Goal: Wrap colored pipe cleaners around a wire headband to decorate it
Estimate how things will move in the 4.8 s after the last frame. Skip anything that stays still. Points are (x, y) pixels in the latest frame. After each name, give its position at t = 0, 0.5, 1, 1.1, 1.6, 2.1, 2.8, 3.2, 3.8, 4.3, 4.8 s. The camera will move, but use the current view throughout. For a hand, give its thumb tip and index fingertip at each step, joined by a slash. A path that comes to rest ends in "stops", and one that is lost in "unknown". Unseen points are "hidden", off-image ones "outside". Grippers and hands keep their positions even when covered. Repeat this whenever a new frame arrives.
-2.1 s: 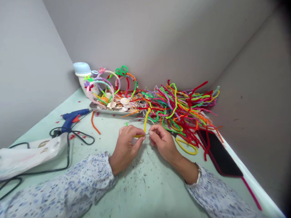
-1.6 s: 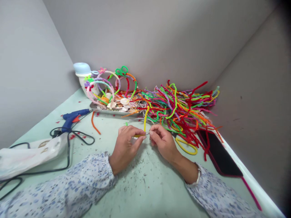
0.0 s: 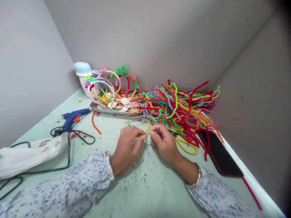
yellow pipe cleaner: (148, 129) (148, 141) (149, 143) (148, 144) (148, 142) (149, 142) (149, 143) (153, 142) (151, 133) (145, 128) (149, 129)
left hand: (145, 136)/(146, 137) (145, 136)/(145, 139) (144, 135)/(145, 140) (144, 135)/(145, 141) (143, 140)/(145, 139) (144, 138)/(144, 138) (144, 138)/(144, 138) (145, 138)/(144, 138) (145, 138)/(144, 140) (144, 137)/(141, 143) (145, 138)/(143, 143)
right hand: (152, 132)/(151, 134) (151, 132)/(151, 134) (151, 132)/(150, 134) (151, 133)/(151, 134) (151, 132)/(151, 133) (151, 132)/(150, 133) (150, 132)/(150, 133) (150, 133)/(150, 133) (149, 133)/(150, 134) (148, 135)/(149, 136) (145, 136)/(146, 138)

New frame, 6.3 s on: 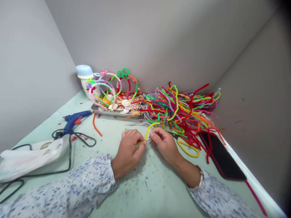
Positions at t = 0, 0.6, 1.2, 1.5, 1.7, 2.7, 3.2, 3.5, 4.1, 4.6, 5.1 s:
yellow pipe cleaner: (147, 132) (147, 129) (148, 127) (148, 127) (147, 128) (148, 131) (149, 141) (148, 143) (149, 146) (148, 150) (147, 146)
left hand: (144, 141)/(143, 146) (144, 138)/(143, 138) (145, 137)/(147, 135) (145, 137)/(146, 135) (145, 137)/(146, 135) (145, 137)/(146, 137) (144, 138)/(146, 137) (143, 136)/(145, 139) stops

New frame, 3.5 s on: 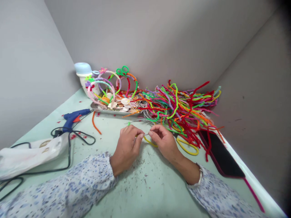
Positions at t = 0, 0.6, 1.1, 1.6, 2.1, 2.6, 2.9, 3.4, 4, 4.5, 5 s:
yellow pipe cleaner: (147, 141) (148, 144) (147, 148) (146, 144) (145, 142) (143, 144) (144, 144) (149, 132) (148, 130) (146, 131) (146, 132)
right hand: (149, 132)/(150, 131) (150, 132)/(151, 132) (149, 132)/(150, 132) (149, 131)/(150, 131) (148, 137)/(144, 137) (147, 140)/(139, 139) (147, 141)/(139, 141) (147, 134)/(146, 134) (146, 133)/(147, 135) (149, 132)/(146, 134) (146, 133)/(147, 138)

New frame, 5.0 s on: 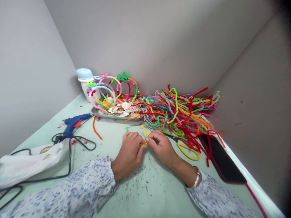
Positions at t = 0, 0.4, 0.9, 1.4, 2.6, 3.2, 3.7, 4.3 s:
yellow pipe cleaner: (146, 137) (146, 137) (145, 137) (145, 137) (142, 141) (142, 140) (144, 142) (144, 144)
left hand: (144, 145)/(145, 147) (144, 144)/(144, 146) (142, 143)/(143, 144) (142, 142)/(145, 139) (142, 140)/(145, 140) (142, 141)/(144, 141) (143, 140)/(144, 141) (141, 136)/(142, 140)
right hand: (147, 138)/(148, 143) (148, 137)/(148, 140) (147, 141)/(144, 139) (148, 140)/(146, 138) (149, 139)/(146, 138) (150, 139)/(147, 138) (149, 138)/(147, 138) (146, 141)/(144, 143)

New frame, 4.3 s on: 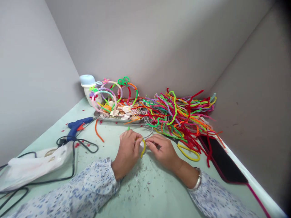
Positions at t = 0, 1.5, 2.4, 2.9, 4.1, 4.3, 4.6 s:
yellow pipe cleaner: (145, 145) (147, 149) (149, 145) (149, 144) (149, 138) stops
right hand: (147, 143)/(145, 144) (150, 140)/(147, 139) (151, 140)/(149, 137) (149, 142)/(147, 139) (147, 141)/(149, 143) (148, 141)/(149, 144) (147, 142)/(150, 138)

